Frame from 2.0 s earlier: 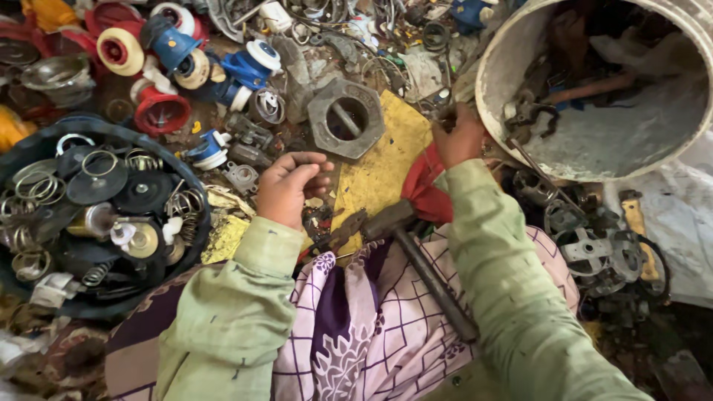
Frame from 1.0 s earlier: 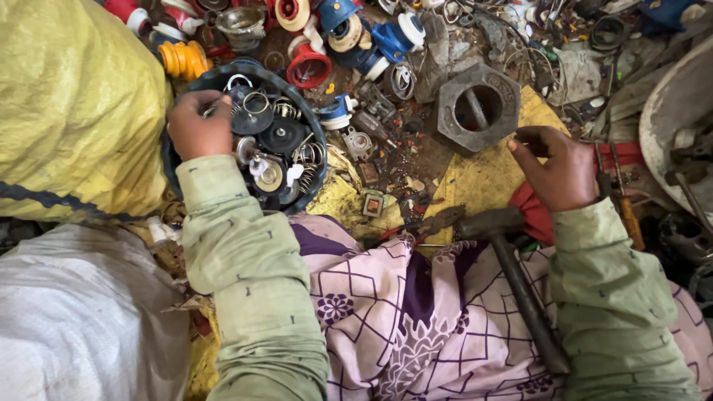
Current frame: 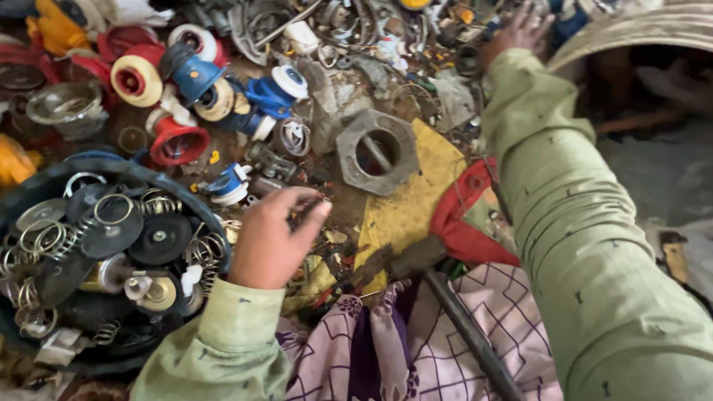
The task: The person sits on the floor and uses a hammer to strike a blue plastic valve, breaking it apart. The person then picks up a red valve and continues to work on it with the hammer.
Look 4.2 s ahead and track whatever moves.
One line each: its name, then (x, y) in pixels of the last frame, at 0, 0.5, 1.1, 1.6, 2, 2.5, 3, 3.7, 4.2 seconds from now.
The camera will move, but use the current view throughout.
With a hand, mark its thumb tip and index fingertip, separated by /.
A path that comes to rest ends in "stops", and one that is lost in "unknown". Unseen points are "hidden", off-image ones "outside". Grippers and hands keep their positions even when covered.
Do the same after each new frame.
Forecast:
blue valve body with cream collar: hidden hidden (459, 164) (464, 193) (460, 187) stops
dark metal ring part: (466, 59) (466, 59) (466, 59) (466, 59) (466, 59) (466, 59) (466, 59) (466, 59) (470, 132)
left hand: (327, 208)/(314, 195) (335, 218)/(321, 203) (306, 248)/(293, 229) (345, 304)/(331, 283) (353, 258)/(336, 242) (352, 228)/(337, 212) (352, 224)/(338, 210) (351, 228)/(337, 213) (337, 244)/(322, 230)

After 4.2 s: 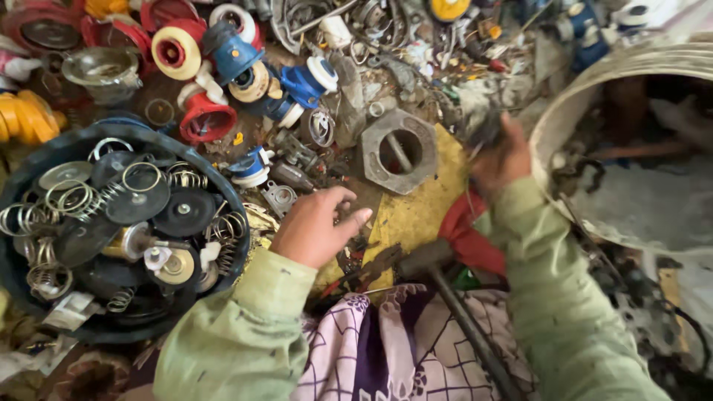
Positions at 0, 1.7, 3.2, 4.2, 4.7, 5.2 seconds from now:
blue valve body with cream collar: (473, 184) (473, 184) (473, 184) (390, 247) (391, 247) (342, 228)
left hand: (366, 215)/(350, 201) outside (524, 232)/(521, 222) (492, 365)/(491, 311) (445, 314)/(432, 265) (361, 254)/(381, 247)
right hand: (502, 111)/(478, 113) outside (472, 295)/(468, 281) (509, 277)/(473, 289) (461, 275)/(438, 306) (479, 224)/(490, 213)

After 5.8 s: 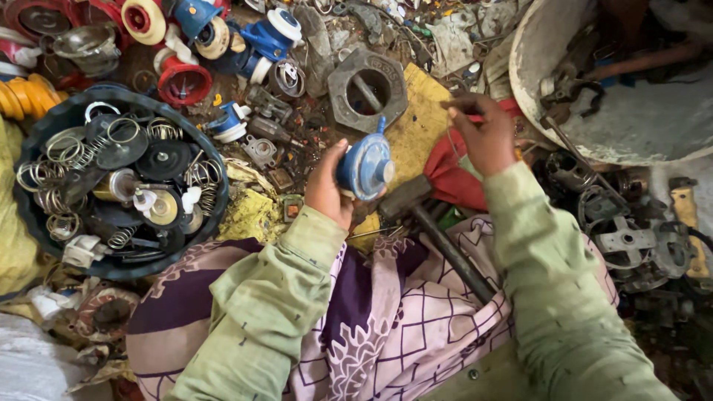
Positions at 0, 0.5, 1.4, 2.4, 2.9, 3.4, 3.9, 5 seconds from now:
blue valve body with cream collar: (365, 166) (371, 173) (372, 175) (342, 126) (342, 120) (346, 116) (347, 111) (333, 113)
hammer: (435, 234) (435, 234) (435, 234) (435, 234) (436, 234) (428, 241) (493, 132) (369, 172)
left hand: (338, 145)/(356, 149) (352, 148)/(364, 155) (355, 154)/(364, 159) (318, 123)/(328, 121) (356, 149)/(323, 110) (358, 149)/(314, 114) (356, 143)/(319, 115) (349, 146)/(307, 115)
right hand: (450, 114)/(450, 101) (400, 173)/(387, 159) (412, 173)/(394, 163) (456, 180)/(455, 186) (414, 229)/(427, 224) (401, 235)/(410, 247) (440, 181)/(444, 149) (371, 192)/(377, 212)

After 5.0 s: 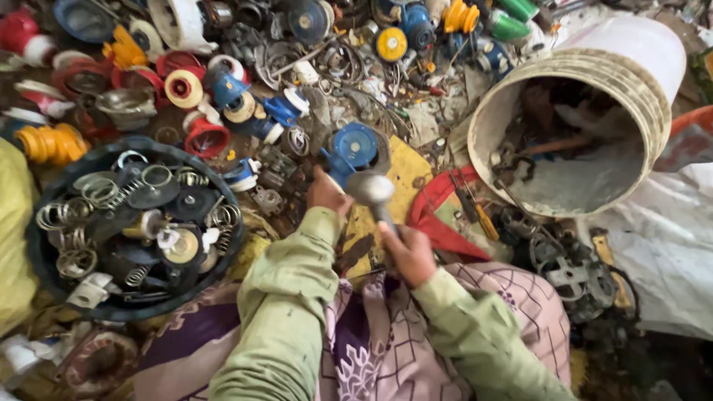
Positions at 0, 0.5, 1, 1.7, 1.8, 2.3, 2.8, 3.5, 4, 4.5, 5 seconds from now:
blue valve body with cream collar: (338, 170) (333, 170) (422, 197) (439, 216) (440, 218) (438, 219) (433, 220) (429, 223) (428, 222) (422, 218) (420, 222)
hammer: (381, 214) (432, 235) (402, 270) stops
round blue valve cover: (355, 145) (355, 145) (355, 145) (355, 145) (355, 145) (355, 145) (356, 148) (125, 107) hidden hidden hidden
rubber diaphragm disc with metal centre: hidden hidden (431, 194) (440, 216) (443, 218) (441, 218) (434, 220) (433, 222) (429, 220) (424, 217) (423, 222)
left hand: (357, 196)/(322, 170) (344, 193)/(323, 162) (410, 224)/(408, 172) (342, 145)/(335, 131) (305, 151)/(296, 133) (173, 214)/(160, 190) (381, 181)/(374, 151) (148, 150)/(153, 125) (252, 158)/(254, 154) (259, 140)/(255, 140) (257, 144)/(250, 135)
right hand: (384, 229)/(387, 247) (416, 249)/(418, 250) (453, 193)/(425, 205) (462, 197)/(438, 204) (464, 198)/(437, 205) (466, 197)/(430, 207) (457, 199)/(425, 208) (455, 199)/(426, 202) (456, 200)/(425, 206) (445, 196)/(416, 205) (443, 198)/(413, 208)

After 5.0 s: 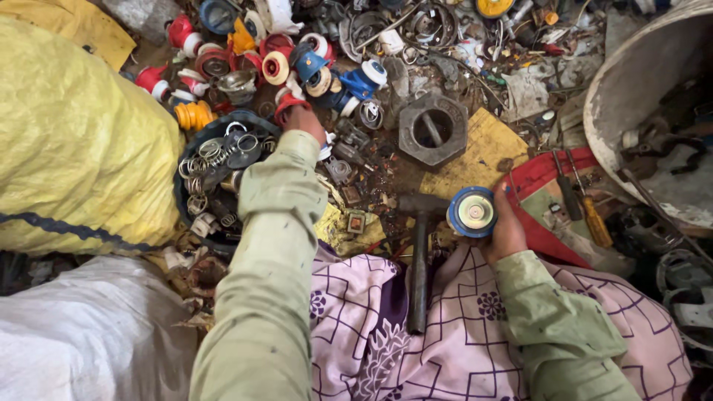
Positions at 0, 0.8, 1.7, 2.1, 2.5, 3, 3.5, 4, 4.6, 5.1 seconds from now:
blue valve body with cream collar: (472, 212) (471, 214) (470, 214) (465, 214) (450, 219) (440, 223) (443, 224) (448, 220) (454, 214) (458, 210)
rubber diaphragm disc with metal centre: (476, 212) (476, 212) (474, 211) (465, 214) (443, 221) (434, 223) (438, 224) (442, 218) (412, 196) (171, 166)
left hand: (314, 117)/(309, 109) (195, 219)/(185, 214) (214, 217)/(199, 212) (406, 229)/(409, 217) (448, 241)/(456, 226) (435, 244)/(441, 235) (442, 246)/(445, 238) (446, 239)/(448, 230) (396, 179)/(397, 180) (154, 165)/(153, 169)
right hand: (506, 187)/(467, 195) (503, 188)/(465, 195) (503, 186)/(466, 192) (511, 191)/(464, 194) (491, 194)/(452, 207) (478, 199)/(446, 209) (475, 199)/(445, 215) (479, 200)/(456, 206) (495, 196)/(470, 213) (496, 190)/(458, 194)

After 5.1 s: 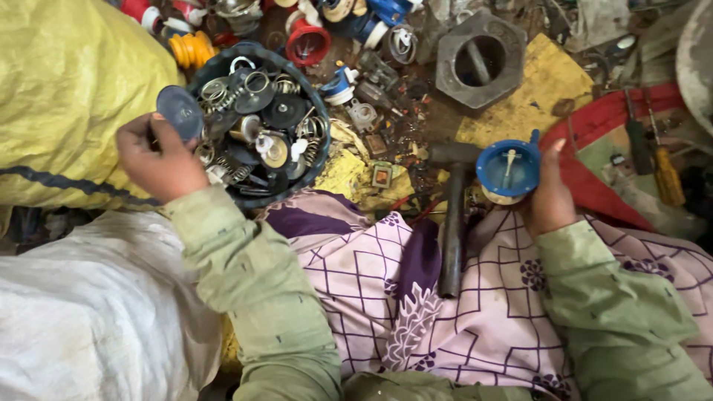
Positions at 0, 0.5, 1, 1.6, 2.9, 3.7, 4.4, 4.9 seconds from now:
blue valve body with cream collar: (509, 169) (505, 171) (503, 174) (548, 177) (549, 174) (552, 175) (555, 177) (557, 177)
rubber diaphragm disc with metal centre: (179, 114) (216, 90) (204, 145) stops
small cream plastic piece: hidden hidden hidden hidden (388, 125) (229, 172) hidden hidden
left hand: (159, 112)/(158, 118) (222, 94)/(226, 105) (491, 184)/(488, 167) (401, 186)/(400, 185) (389, 136)/(379, 131) (230, 192)/(209, 192) (417, 194)/(415, 195) (423, 221)/(412, 212)
right hand: (561, 146)/(510, 149) (568, 148)/(507, 148) (570, 153)/(509, 161) (609, 147)/(539, 142) (614, 153)/(558, 148) (615, 152)/(558, 148) (623, 159)/(564, 150) (624, 164)/(568, 151)

